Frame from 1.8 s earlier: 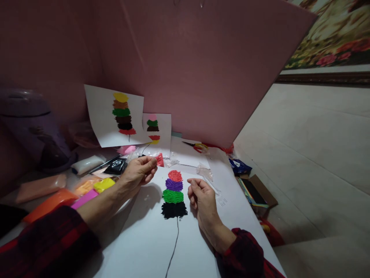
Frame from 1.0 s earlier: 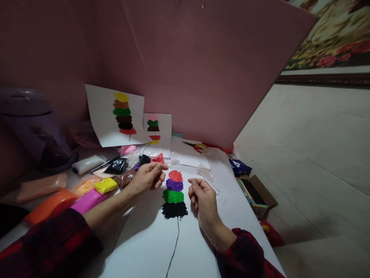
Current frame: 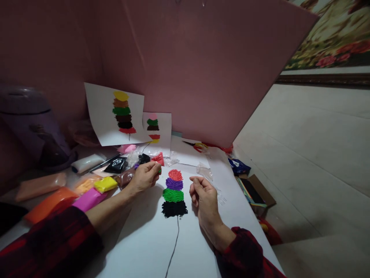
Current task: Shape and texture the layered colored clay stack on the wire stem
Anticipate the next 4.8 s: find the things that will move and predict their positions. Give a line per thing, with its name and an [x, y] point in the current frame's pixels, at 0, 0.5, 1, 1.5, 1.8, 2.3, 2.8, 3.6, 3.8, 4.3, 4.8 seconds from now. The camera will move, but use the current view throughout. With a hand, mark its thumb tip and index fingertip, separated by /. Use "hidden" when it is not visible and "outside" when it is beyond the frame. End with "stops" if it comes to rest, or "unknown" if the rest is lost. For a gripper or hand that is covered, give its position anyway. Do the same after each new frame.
small green clay ball: hidden [155, 167] [158, 170] [157, 167] [156, 168] [155, 169] hidden hidden hidden hidden [163, 175]
left hand: [167, 162]/[158, 173] [156, 161]/[162, 161] [159, 170]/[163, 164] [160, 168]/[163, 162] [157, 167]/[162, 159] [158, 164]/[164, 160] [169, 168]/[170, 170] [184, 185]/[186, 181] [186, 187]/[184, 201] [176, 175]/[173, 182] [173, 174]/[171, 175]
right hand: [193, 177]/[192, 179] [191, 178]/[191, 181] [192, 177]/[191, 180] [192, 178]/[191, 181] [192, 178]/[191, 181] [193, 177]/[191, 180] [195, 177]/[192, 179] [182, 194]/[176, 195] [184, 196]/[177, 194] [214, 165]/[210, 162] [205, 171]/[200, 172]

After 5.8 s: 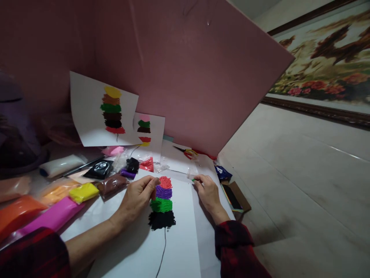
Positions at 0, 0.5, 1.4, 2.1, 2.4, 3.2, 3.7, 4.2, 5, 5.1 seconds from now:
small clear zip bag: [193, 178] [192, 179] [192, 177] [192, 176] [192, 177] [192, 177] [194, 173] stops
left hand: [160, 179]/[155, 196] [160, 179]/[159, 192] [159, 178]/[160, 189] [158, 178]/[157, 191] [158, 178]/[158, 189] [157, 179]/[158, 189] [158, 179]/[159, 189] [158, 179]/[158, 189] [172, 192]/[167, 195] [171, 191]/[165, 197]

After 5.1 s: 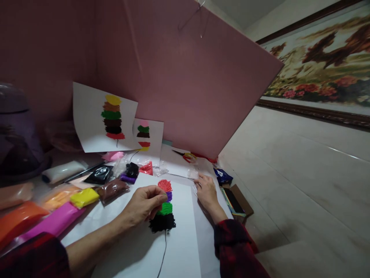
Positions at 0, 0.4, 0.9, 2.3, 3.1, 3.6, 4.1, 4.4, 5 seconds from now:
small clear zip bag: [194, 175] [175, 183] [168, 188] [169, 192] [168, 204] [169, 209] [169, 208] [168, 210] [167, 214]
left hand: [169, 194]/[164, 200] [160, 187]/[162, 185] [157, 188]/[161, 184] [163, 192]/[165, 195] [167, 196]/[168, 194] [171, 201]/[169, 205] [172, 198]/[168, 201] [171, 198]/[169, 198] [173, 197]/[168, 201]
right hand: [197, 181]/[192, 182] [188, 190]/[181, 187] [181, 195]/[175, 194] [182, 198]/[177, 192] [176, 202]/[175, 206] stops

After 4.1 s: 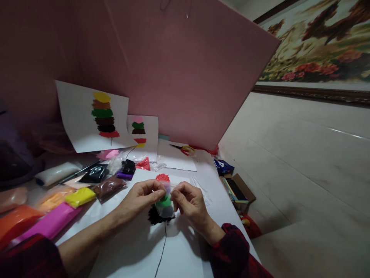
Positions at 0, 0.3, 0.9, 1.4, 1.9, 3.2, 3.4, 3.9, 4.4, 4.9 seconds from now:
small clear zip bag: [165, 201] [164, 203] [163, 207] [162, 208] [163, 209] [164, 205] [163, 205] [164, 194] [163, 188] [167, 186]
left hand: [167, 191]/[165, 194] [166, 191]/[165, 191] [168, 190]/[164, 195] [169, 192]/[164, 194] [171, 195]/[164, 198] [169, 194]/[167, 193] [166, 192]/[164, 194] [165, 192]/[164, 194] [161, 191]/[161, 177] [163, 189]/[162, 188]
right hand: [173, 192]/[174, 200] [171, 193]/[173, 200] [171, 193]/[171, 198] [169, 196]/[169, 197] [169, 196]/[170, 201] [171, 193]/[170, 194] [174, 190]/[171, 186] [169, 197]/[166, 198] [174, 193]/[174, 196] [176, 189]/[177, 187]

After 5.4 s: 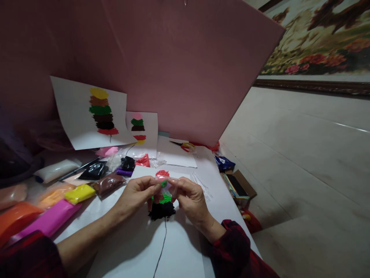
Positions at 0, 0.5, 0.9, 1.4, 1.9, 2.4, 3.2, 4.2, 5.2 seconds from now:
small green clay ball: [164, 184] [167, 188] [171, 187] [192, 170] [184, 172] stops
small clear zip bag: [165, 188] [165, 190] [165, 187] [163, 178] [166, 181] [168, 182] [173, 179] [168, 180] [168, 187]
left hand: [163, 185]/[160, 193] [167, 190]/[160, 201] [167, 188]/[161, 197] [160, 179]/[158, 184] [163, 182]/[159, 187] [161, 183]/[157, 174] [160, 196]/[167, 192] [160, 189]/[166, 191] [174, 187]/[169, 184]
right hand: [171, 190]/[166, 180] [169, 192]/[167, 186] [171, 190]/[172, 189] [193, 171]/[193, 169] [194, 170]/[190, 169] [181, 179]/[181, 183] [172, 198]/[165, 195] [174, 187]/[174, 187] [174, 184]/[175, 186]

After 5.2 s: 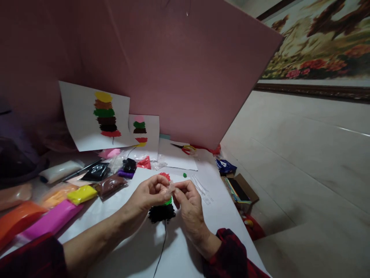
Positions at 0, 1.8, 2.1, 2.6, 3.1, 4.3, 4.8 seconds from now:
left hand: [174, 190]/[169, 186] [173, 195]/[183, 190] [166, 187]/[169, 184] [168, 187]/[172, 182] [160, 183]/[157, 181] [161, 180]/[157, 187] [165, 188]/[164, 189]
right hand: [175, 186]/[176, 188] [182, 181]/[173, 191] [179, 181]/[177, 190] [173, 186]/[173, 191] [174, 192]/[172, 195] [179, 189]/[176, 186] [174, 185]/[175, 191]

